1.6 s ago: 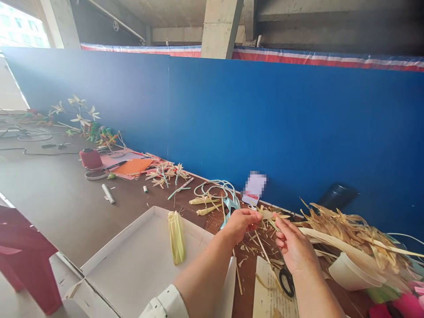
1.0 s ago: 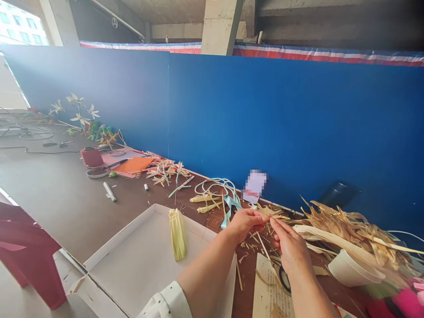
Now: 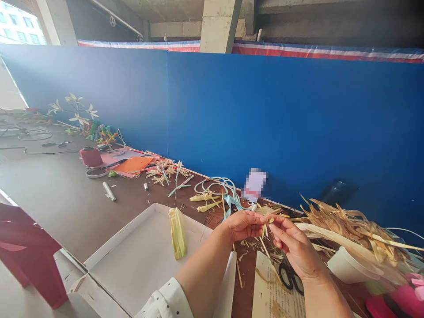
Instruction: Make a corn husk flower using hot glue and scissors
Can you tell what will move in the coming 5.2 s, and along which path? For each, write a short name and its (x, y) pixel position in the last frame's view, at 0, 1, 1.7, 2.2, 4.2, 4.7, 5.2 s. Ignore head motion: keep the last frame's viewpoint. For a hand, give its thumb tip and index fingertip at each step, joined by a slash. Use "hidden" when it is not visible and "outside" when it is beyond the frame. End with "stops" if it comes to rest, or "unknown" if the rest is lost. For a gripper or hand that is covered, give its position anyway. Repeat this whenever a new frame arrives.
yellow hot glue gun: hidden hidden hidden hidden hidden (295, 228) (305, 235)
left hand: (266, 220)/(268, 221) (270, 220)/(268, 219) (272, 223)/(271, 220) (271, 223)/(268, 221) (270, 220)/(267, 221) (263, 210)/(260, 212) (265, 214)/(262, 213)
right hand: (272, 224)/(269, 216) (277, 217)/(278, 221) stops

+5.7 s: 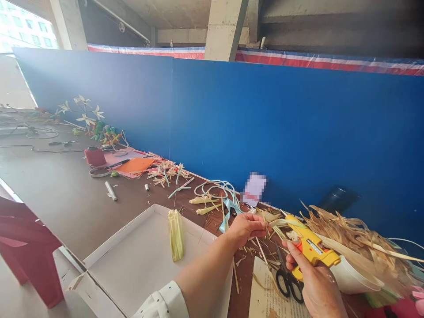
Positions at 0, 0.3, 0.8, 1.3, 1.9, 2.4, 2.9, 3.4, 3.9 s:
yellow hot glue gun: (310, 242) (337, 251) (295, 242) (287, 242) stops
left hand: (269, 223)/(266, 224) (271, 224)/(264, 225) (263, 216)/(261, 218) stops
right hand: (289, 243)/(289, 242) (307, 245)/(313, 250) (282, 247)/(288, 269) (279, 254)/(273, 248) (288, 259)/(271, 246) (287, 259)/(271, 245) (284, 258)/(272, 246) stops

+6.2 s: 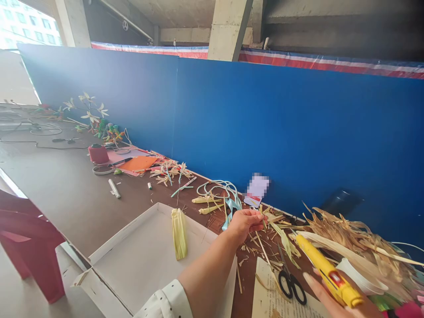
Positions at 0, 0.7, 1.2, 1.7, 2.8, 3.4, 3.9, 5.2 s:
corn husk flower: (273, 221) (275, 223) (271, 219) (264, 216) stops
yellow hot glue gun: (328, 272) outside stops
left hand: (265, 216)/(264, 217) (269, 221)/(267, 223) (268, 219)/(267, 220) (266, 217)/(265, 218) (270, 220)/(267, 222) stops

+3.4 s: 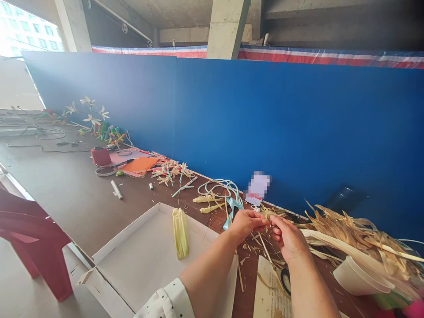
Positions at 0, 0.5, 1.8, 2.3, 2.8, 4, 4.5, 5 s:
corn husk flower: (267, 216) (267, 215) (267, 215) (267, 214) (266, 216) (265, 214) (273, 219) (275, 220)
right hand: (269, 215)/(270, 216) (269, 216)/(271, 218) (269, 216)/(270, 218) (269, 217)/(269, 220) (267, 216)/(268, 219) (267, 216)/(266, 215) (282, 220)/(283, 217) unknown

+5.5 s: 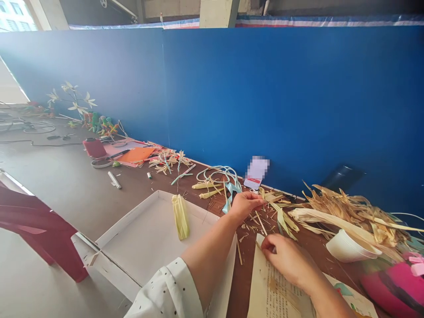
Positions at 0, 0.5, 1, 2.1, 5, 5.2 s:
yellow hot glue gun: hidden hidden hidden hidden (333, 239) (299, 215)
small corn husk petal: (261, 249) (281, 216) (276, 204) hidden hidden hidden
left hand: (269, 199)/(263, 201) (272, 202)/(267, 203) (273, 203)/(269, 203) (276, 208)/(270, 205) (270, 201)/(264, 202) (266, 197)/(261, 199)
right hand: (267, 248)/(265, 251) (280, 209)/(281, 208) (277, 202)/(278, 204) (279, 205)/(279, 205) (317, 245)/(314, 235) (289, 229)/(286, 219)

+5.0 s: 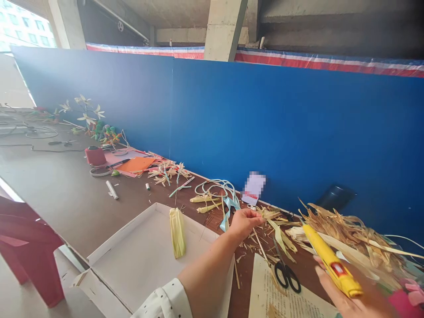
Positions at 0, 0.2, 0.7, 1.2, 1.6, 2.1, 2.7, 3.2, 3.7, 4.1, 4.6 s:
corn husk flower: (271, 218) (266, 214) stops
yellow hot glue gun: (330, 261) (296, 235) (285, 238) (284, 238) (284, 239) (284, 239) (285, 239) stops
right hand: (315, 269)/(311, 257) (287, 250)/(284, 239) (272, 245)/(273, 244) (274, 245)/(276, 253) (273, 245)/(275, 255) (273, 245)/(271, 249) (274, 250)/(273, 252) (275, 250)/(275, 257) (276, 251)/(277, 258) (277, 254)/(276, 258) (274, 246)/(279, 263)

